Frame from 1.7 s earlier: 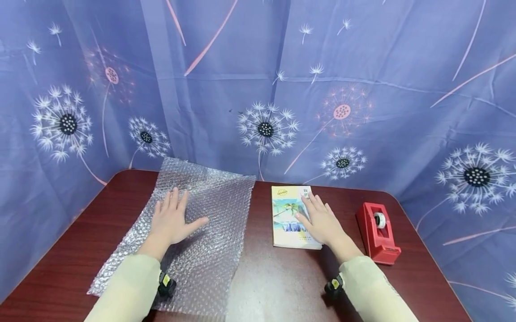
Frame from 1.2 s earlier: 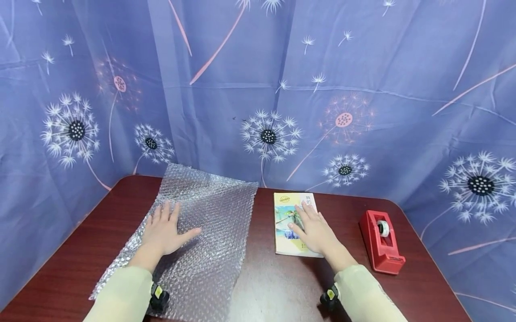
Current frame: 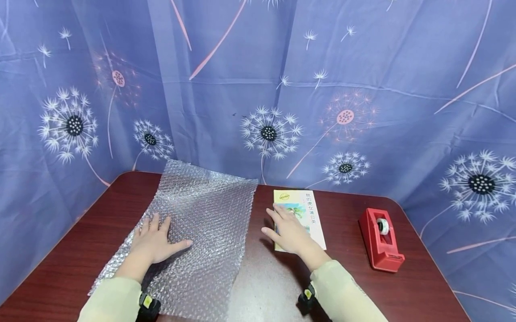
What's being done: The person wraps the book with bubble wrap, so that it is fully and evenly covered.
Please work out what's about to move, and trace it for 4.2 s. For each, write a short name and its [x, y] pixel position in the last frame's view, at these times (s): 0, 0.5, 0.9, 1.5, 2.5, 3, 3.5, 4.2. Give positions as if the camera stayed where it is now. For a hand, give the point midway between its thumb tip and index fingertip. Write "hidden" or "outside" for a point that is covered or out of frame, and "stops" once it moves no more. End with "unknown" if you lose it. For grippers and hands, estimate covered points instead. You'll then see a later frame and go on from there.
right hand: [267, 219] [251, 220] [243, 230] [241, 235] [242, 238] [242, 240] [242, 241] [242, 244]

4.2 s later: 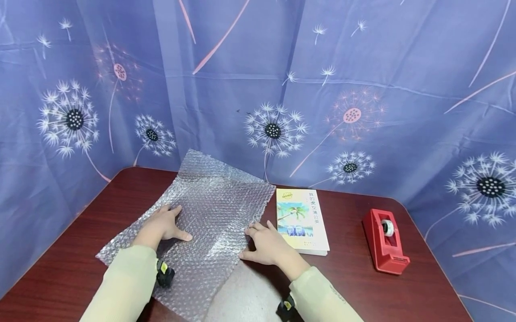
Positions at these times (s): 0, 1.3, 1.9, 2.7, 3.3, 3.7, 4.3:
left hand: [187, 222] [205, 222] [224, 221] [249, 221] [265, 223] [271, 225] [276, 225]
right hand: [244, 243] [248, 237] [254, 231] [271, 226] [289, 223] [300, 223] [314, 220]

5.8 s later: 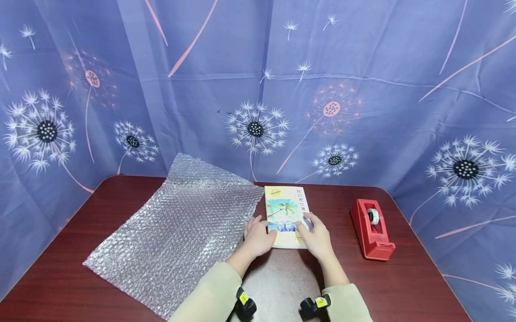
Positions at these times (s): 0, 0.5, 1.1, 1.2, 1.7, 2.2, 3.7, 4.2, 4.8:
paperback book with palm tree cover: [288, 216] [287, 213] [289, 210] [289, 210] [290, 207] [289, 208] [270, 209] [261, 209] [253, 212]
left hand: [275, 226] [277, 221] [275, 218] [273, 218] [270, 216] [268, 218] [249, 220] [241, 217] [232, 217]
right hand: [304, 218] [304, 218] [304, 218] [304, 218] [309, 215] [312, 215] [294, 213] [286, 212] [276, 215]

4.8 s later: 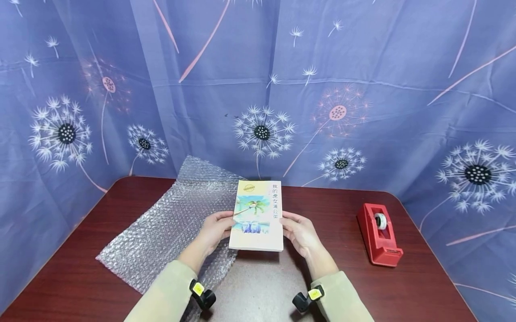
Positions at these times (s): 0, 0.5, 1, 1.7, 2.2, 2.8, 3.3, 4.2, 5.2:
paperback book with palm tree cover: [258, 214] [250, 216] [241, 215] [230, 216] [219, 217] [210, 218] [203, 217] [201, 220] [200, 221]
left hand: [238, 218] [230, 218] [221, 219] [209, 219] [199, 220] [189, 220] [182, 219] [181, 222] [188, 232]
right hand: [281, 217] [274, 217] [265, 217] [254, 218] [243, 218] [234, 219] [228, 218] [224, 221] [219, 231]

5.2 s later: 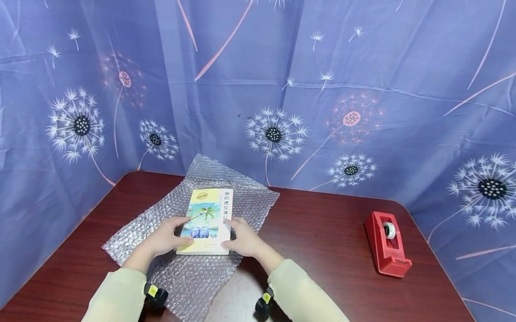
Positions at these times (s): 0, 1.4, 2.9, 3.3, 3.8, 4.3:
bubble wrap sheet: [201, 229] [201, 229] [206, 230] [210, 229] [215, 229] [217, 229]
paperback book with palm tree cover: [208, 220] [207, 217] [213, 218] [217, 218] [222, 217] [223, 217]
right hand: [226, 231] [223, 236] [229, 237] [233, 237] [237, 237] [239, 238]

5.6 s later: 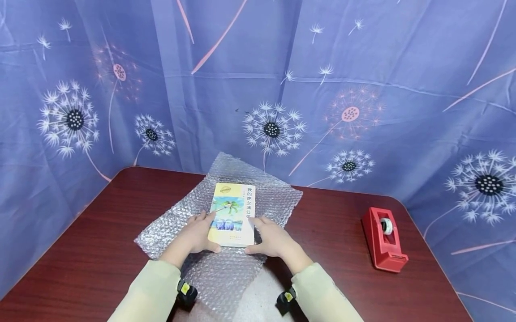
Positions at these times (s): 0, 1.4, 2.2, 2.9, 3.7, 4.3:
bubble wrap sheet: [226, 225] [247, 229] [251, 229] [255, 230] [262, 231] [262, 230]
paperback book with palm tree cover: [232, 214] [254, 216] [258, 216] [262, 217] [269, 217] [269, 216]
left hand: [219, 230] [242, 232] [246, 232] [250, 233] [259, 234] [259, 234]
right hand: [249, 234] [272, 237] [276, 237] [281, 237] [291, 238] [291, 248]

